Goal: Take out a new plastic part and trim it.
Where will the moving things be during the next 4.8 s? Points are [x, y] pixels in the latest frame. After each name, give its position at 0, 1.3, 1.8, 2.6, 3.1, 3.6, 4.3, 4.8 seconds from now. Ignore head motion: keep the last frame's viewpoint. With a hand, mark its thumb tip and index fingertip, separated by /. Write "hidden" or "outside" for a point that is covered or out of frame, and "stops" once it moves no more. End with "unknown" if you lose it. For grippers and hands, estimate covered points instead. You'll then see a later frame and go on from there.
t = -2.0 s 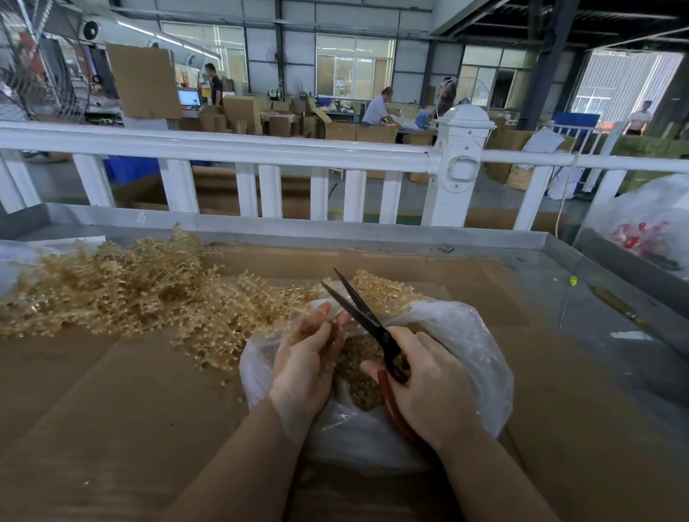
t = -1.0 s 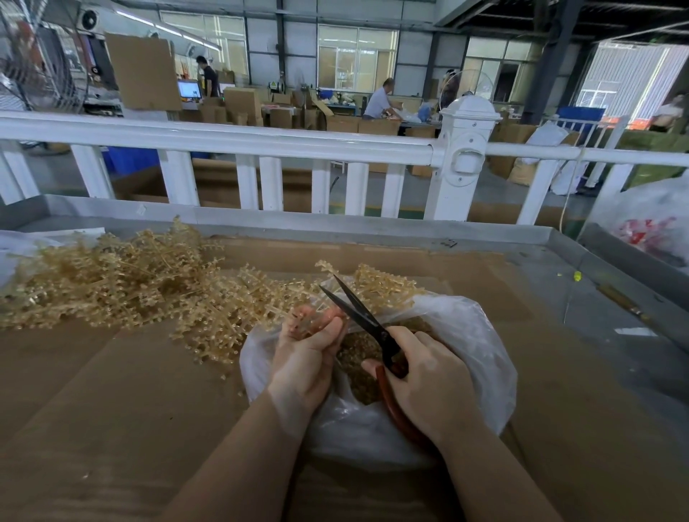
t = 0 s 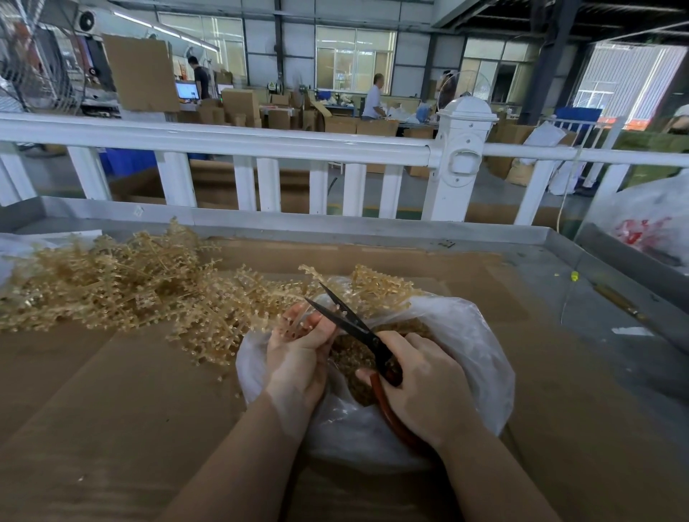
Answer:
left hand: [334, 325]/[313, 306] [332, 324]/[316, 306] [336, 325]/[322, 312] [333, 323]/[330, 312] [332, 321]/[332, 308] [343, 329]/[337, 313] [335, 321]/[336, 305] [338, 326]/[334, 305]

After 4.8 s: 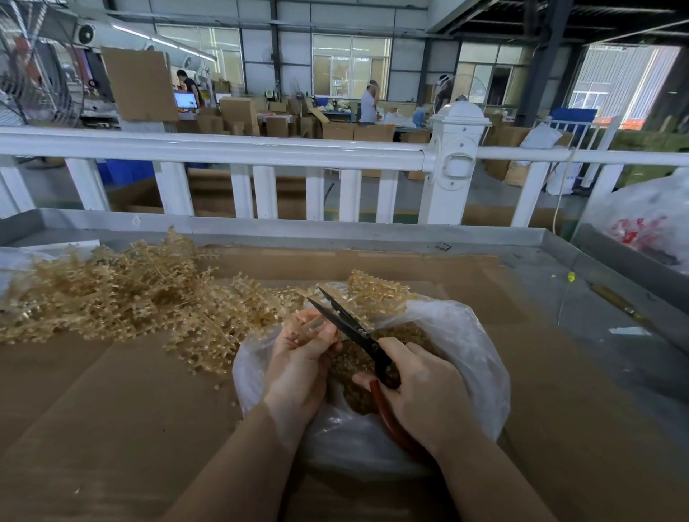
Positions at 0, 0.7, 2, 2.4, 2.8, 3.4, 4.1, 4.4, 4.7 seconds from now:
gold plastic branched sprig: [314, 319] [316, 313] [335, 328] [335, 327] [334, 327] [335, 327] [334, 324] [338, 324] [340, 326]
left hand: [334, 332]/[330, 311] [324, 315]/[322, 302] [344, 330]/[343, 328] [343, 331]/[343, 330] [343, 330]/[343, 324] [342, 332]/[339, 327] [328, 324]/[341, 318] [328, 326]/[342, 317] [330, 322]/[327, 311]
right hand: [354, 366]/[369, 346] [354, 372]/[372, 351] [358, 368]/[373, 342] [356, 365]/[372, 344] [357, 366]/[370, 351] [353, 368]/[373, 355] [362, 362]/[380, 337] [368, 363]/[385, 340] [375, 367]/[391, 340]

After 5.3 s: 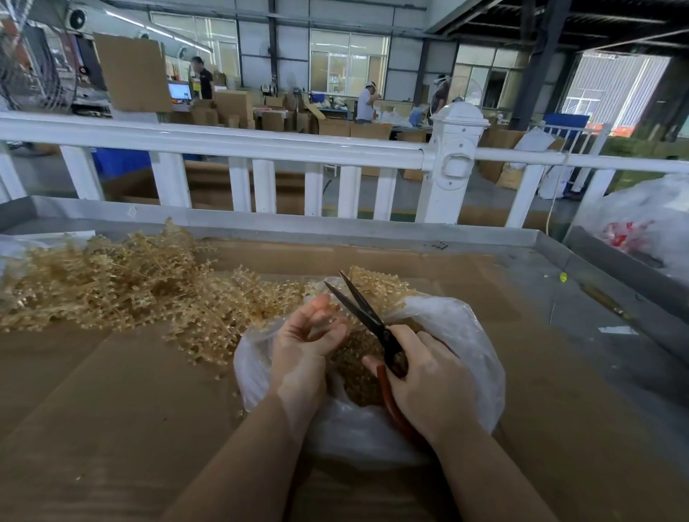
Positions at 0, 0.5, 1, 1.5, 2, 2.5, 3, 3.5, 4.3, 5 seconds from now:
red-handled black scissors: [388, 341] [381, 347] [385, 343] [391, 340] [377, 349] stops
left hand: [344, 331]/[331, 297] [335, 328]/[316, 296] [328, 325]/[319, 295] [340, 330]/[324, 297] [331, 327]/[317, 295] [333, 331]/[322, 297] [336, 332]/[326, 296] [336, 330]/[319, 296] [325, 322]/[318, 300] [337, 330]/[329, 309]
right hand: [368, 354]/[384, 332] [361, 361]/[377, 337] [363, 355]/[379, 336] [369, 352]/[385, 332] [355, 370]/[369, 340] [355, 368]/[368, 342] [354, 365]/[369, 341] [351, 366]/[372, 349] [355, 365]/[372, 343] [353, 366]/[372, 349]

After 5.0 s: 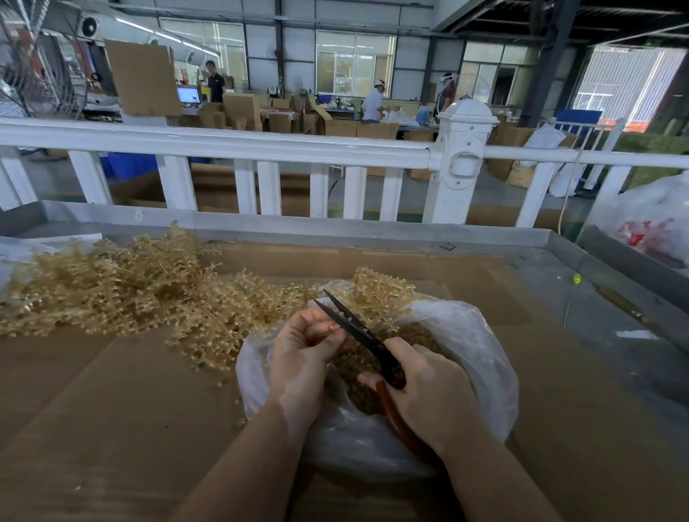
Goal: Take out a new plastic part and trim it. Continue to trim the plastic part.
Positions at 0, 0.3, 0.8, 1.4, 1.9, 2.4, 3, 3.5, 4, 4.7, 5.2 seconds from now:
red-handled black scissors: [383, 354] [384, 356] [383, 358] [385, 355] [386, 353] [386, 352] [383, 353] [382, 352] [381, 353] [396, 343] [382, 314]
gold plastic branched sprig: [339, 316] [340, 318] [337, 316] [339, 317] [341, 319] [342, 323] [346, 330] [349, 330] [347, 328] [350, 324] [355, 310]
left hand: [341, 335]/[333, 314] [340, 337]/[326, 319] [338, 333]/[326, 317] [341, 336]/[322, 319] [341, 336]/[331, 310] [332, 322]/[333, 313] [340, 331]/[343, 323] [342, 329]/[344, 325] [344, 332]/[347, 332] [341, 327]/[340, 327] [353, 316]/[366, 305]
right hand: [357, 372]/[377, 355] [358, 374]/[378, 359] [358, 375]/[377, 360] [361, 370]/[378, 353] [360, 370]/[378, 352] [362, 368]/[381, 342] [358, 369]/[374, 346] [358, 369]/[374, 347] [356, 369]/[376, 355] [368, 353]/[381, 332] [366, 325]/[365, 313]

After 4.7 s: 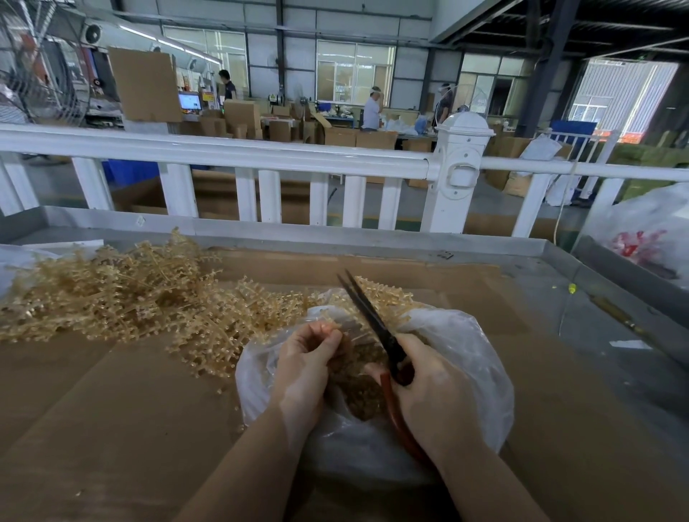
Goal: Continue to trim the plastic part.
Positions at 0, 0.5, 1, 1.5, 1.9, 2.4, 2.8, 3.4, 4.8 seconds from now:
red-handled black scissors: [394, 351] [380, 323] [423, 295] [446, 285] [418, 312] [413, 336] [392, 351] [395, 349] [403, 348]
gold plastic branched sprig: [349, 333] [354, 319] [382, 301] [385, 297] [374, 316] [323, 316] [314, 324] [329, 333] [358, 333]
left hand: [340, 335]/[339, 335] [352, 324]/[365, 314] [374, 333]/[374, 295] [370, 309]/[377, 306] [393, 352]/[390, 344] [339, 321]/[336, 317] [339, 333]/[322, 322] [349, 355]/[341, 334] [372, 336]/[382, 354]
right hand: [367, 361]/[379, 340] [365, 333]/[364, 322] [399, 309]/[402, 289] [419, 297]/[413, 278] [400, 322]/[392, 302] [384, 339]/[390, 328] [369, 367]/[382, 336] [372, 364]/[387, 335] [383, 358]/[387, 332]

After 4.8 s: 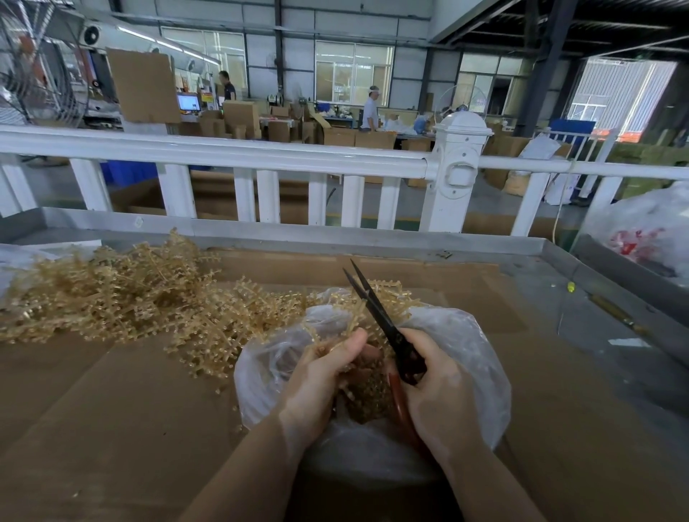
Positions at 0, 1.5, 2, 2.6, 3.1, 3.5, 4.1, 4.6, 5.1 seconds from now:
red-handled black scissors: [401, 347] [393, 352] [392, 351] [400, 349] [394, 353] [389, 353] [380, 367] stops
gold plastic branched sprig: [355, 333] [341, 338] [317, 327] [344, 340] [345, 343] [305, 324] [302, 325] [309, 323] [310, 325]
left hand: [369, 335]/[380, 353] [376, 358]/[352, 355] [334, 336]/[323, 327] [361, 347]/[334, 354] [379, 365]/[357, 351] [331, 335]/[317, 333] [335, 340]/[328, 343] [339, 345]/[334, 330] [342, 347]/[331, 330]
right hand: [381, 357]/[385, 331] [381, 360]/[379, 338] [367, 366]/[380, 339] [377, 363]/[384, 334] [377, 367]/[377, 339] [369, 372]/[380, 342] [358, 386]/[371, 355] [354, 383]/[371, 368] [358, 386]/[373, 372]

